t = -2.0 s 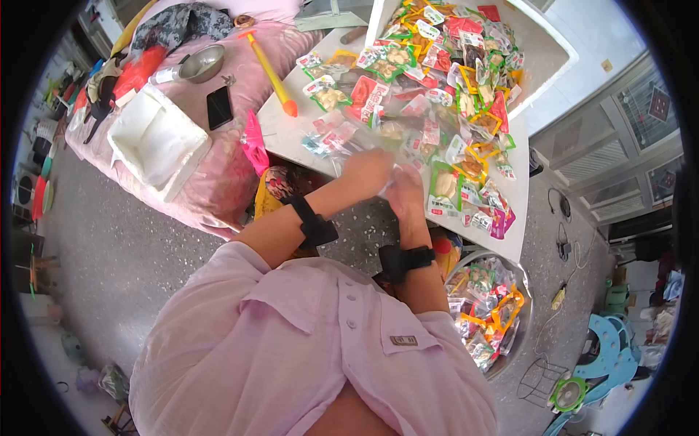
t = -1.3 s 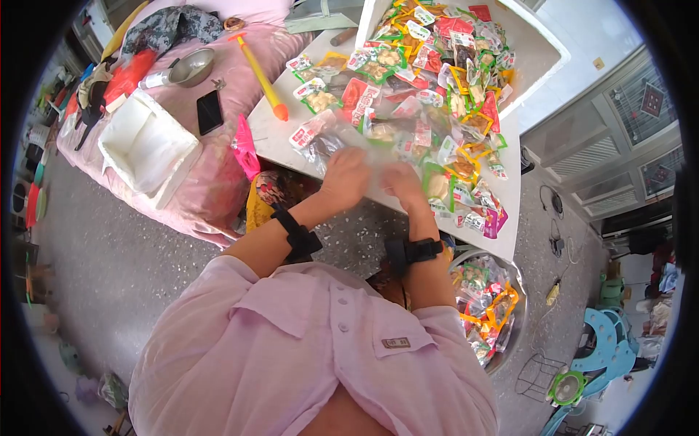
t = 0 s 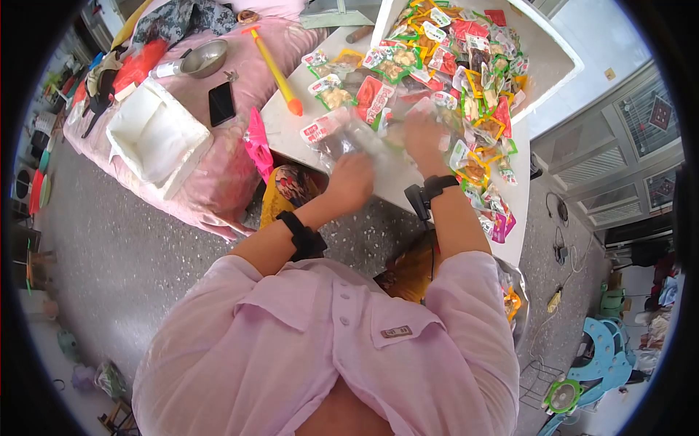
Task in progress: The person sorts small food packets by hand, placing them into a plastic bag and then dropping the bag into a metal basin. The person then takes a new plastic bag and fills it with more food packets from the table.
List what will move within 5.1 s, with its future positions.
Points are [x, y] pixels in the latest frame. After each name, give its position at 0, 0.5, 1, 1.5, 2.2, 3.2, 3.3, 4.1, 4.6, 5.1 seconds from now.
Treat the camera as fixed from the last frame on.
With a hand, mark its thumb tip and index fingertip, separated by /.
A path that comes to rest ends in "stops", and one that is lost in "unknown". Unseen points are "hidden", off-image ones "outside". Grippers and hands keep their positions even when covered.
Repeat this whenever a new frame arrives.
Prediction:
clear plastic bag: [347, 144] [348, 145] [351, 148] [351, 148] [354, 154] [357, 152] [356, 150] [355, 148] [359, 149] [370, 161]
dark food packet with red-white label: [430, 131] [437, 152] [389, 222] [412, 197] [402, 215] [372, 160] [369, 156] [358, 141] [364, 140] [366, 145]
left hand: [367, 181]/[370, 175] [377, 185]/[378, 171] [391, 178]/[393, 166] [390, 169]/[382, 154] [364, 179]/[365, 170] [371, 182]/[374, 174] [368, 182]/[371, 173] [373, 177]/[377, 168] [374, 201]/[380, 182] [350, 188]/[359, 181]
right hand: [412, 128]/[413, 121] [424, 165]/[432, 145] [400, 222]/[413, 204] [428, 220]/[431, 215] [423, 225]/[424, 221] [394, 174]/[392, 166] [388, 183]/[385, 175] [377, 172]/[372, 168] [388, 180]/[384, 173] [412, 181]/[414, 178]

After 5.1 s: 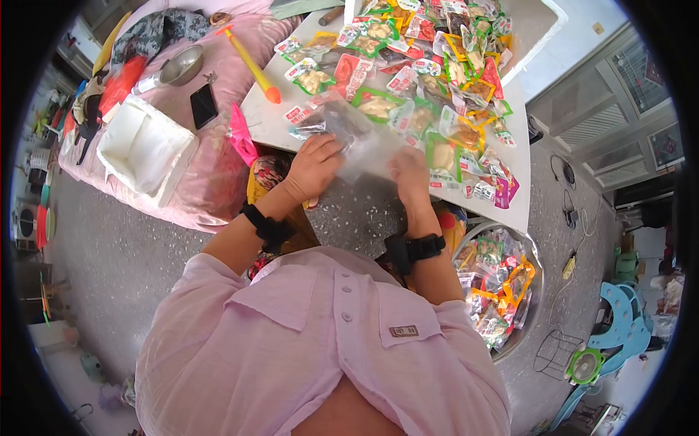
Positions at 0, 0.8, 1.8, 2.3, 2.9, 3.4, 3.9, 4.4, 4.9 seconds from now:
clear plastic bag: [349, 136] [334, 146] [362, 240] [374, 244] [516, 265] [503, 282] hidden hidden hidden
dark food packet with red-white label: [323, 123] [314, 155] [373, 255] [452, 261] [510, 264] hidden hidden hidden hidden
dark food packet with red-white label: [341, 120] [335, 153] [380, 258] [460, 259] [512, 257] hidden hidden hidden hidden
left hand: [333, 167]/[341, 158] [306, 119]/[310, 112] [374, 234]/[387, 194] [386, 240]/[390, 235] [360, 229]/[367, 218] [338, 227]/[340, 222] [337, 228]/[339, 219] [299, 190]/[300, 181] [225, 149]/[220, 140]
right hand: [398, 152]/[401, 149] [372, 142]/[377, 132] [394, 245]/[398, 238] [397, 257]/[402, 249] [531, 285]/[529, 281] [533, 301]/[533, 303] [472, 266]/[473, 264] [434, 226]/[437, 219] [425, 225]/[427, 219]

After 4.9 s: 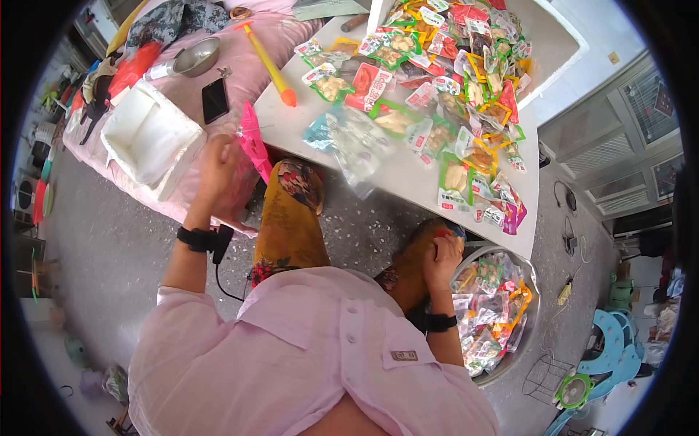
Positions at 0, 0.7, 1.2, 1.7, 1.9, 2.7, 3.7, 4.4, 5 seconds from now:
clear plastic bag: hidden [155, 144] [191, 117] [357, 147] [357, 153] [363, 146] [379, 135] [378, 138] [371, 140]
dark food packet with white label: hidden hidden hidden hidden hidden hidden [455, 116] [465, 130] [431, 157]
left hand: [235, 149]/[231, 138] [160, 151]/[158, 155] [192, 125]/[193, 126] [354, 182]/[354, 178] [363, 195]/[365, 189] [348, 166]/[347, 160] [368, 158]/[366, 156] [379, 154]/[378, 149] [386, 153]/[383, 150]
right hand: [433, 246]/[436, 240] [433, 245]/[435, 239] [433, 238]/[435, 233] [368, 185]/[364, 179] [371, 189]/[363, 187] [378, 157]/[372, 157] [444, 114]/[450, 107] [495, 133]/[501, 120] [461, 168]/[468, 160]

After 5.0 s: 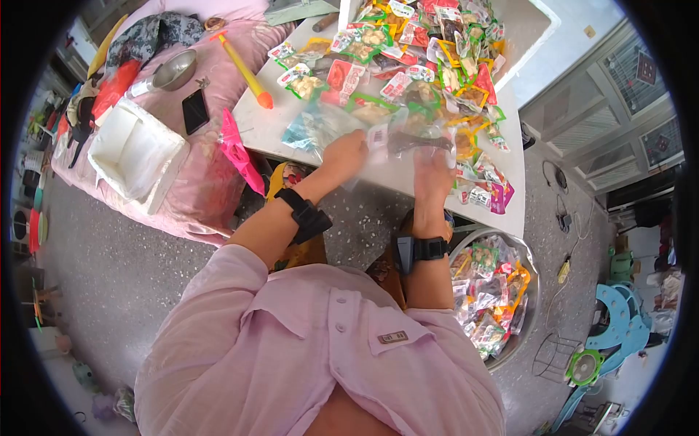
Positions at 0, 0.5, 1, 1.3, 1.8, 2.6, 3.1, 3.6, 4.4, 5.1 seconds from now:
dark food packet with white label: [408, 143] [388, 163] [350, 131] [343, 121] [338, 117] [332, 118] [332, 119] [334, 120] [334, 119] hidden
dark food packet with white label: hidden hidden hidden hidden [443, 101] [428, 73] [420, 139] [402, 162] [400, 165] [366, 150]
left hand: [363, 143]/[360, 141] [367, 155]/[363, 152] [374, 163]/[373, 157] [368, 154]/[368, 147] [357, 152]/[354, 150] [356, 151]/[354, 149] [360, 148]/[358, 146] [362, 153]/[358, 151] [359, 144]/[357, 143] [370, 148]/[367, 146]
right hand: [440, 151]/[446, 142] [420, 169]/[415, 165] [377, 161]/[370, 157] [371, 139]/[365, 134] [439, 119]/[443, 113] [462, 95]/[470, 92] [459, 166]/[463, 155] [427, 191]/[431, 185] [421, 193]/[430, 193] [383, 171]/[389, 167]

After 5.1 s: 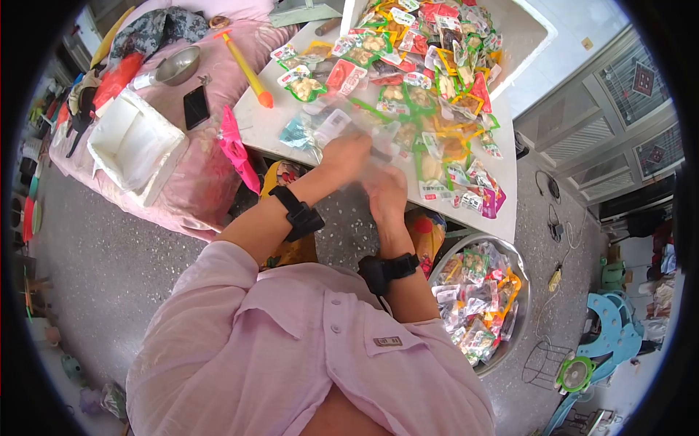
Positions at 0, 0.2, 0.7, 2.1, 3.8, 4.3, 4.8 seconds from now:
clear plastic bag: [348, 131] [344, 129] [342, 130] [323, 127] stops
dark food packet with white label: [363, 149] [337, 129] [323, 115] [314, 118] stops
left hand: [366, 149]/[363, 147] [363, 150]/[361, 148] [335, 127]/[349, 128] [276, 133]/[310, 118] [295, 151]/[290, 150] stops
right hand: [378, 172]/[383, 168] [353, 167]/[353, 159] [373, 161]/[372, 152] [389, 177]/[390, 168] stops

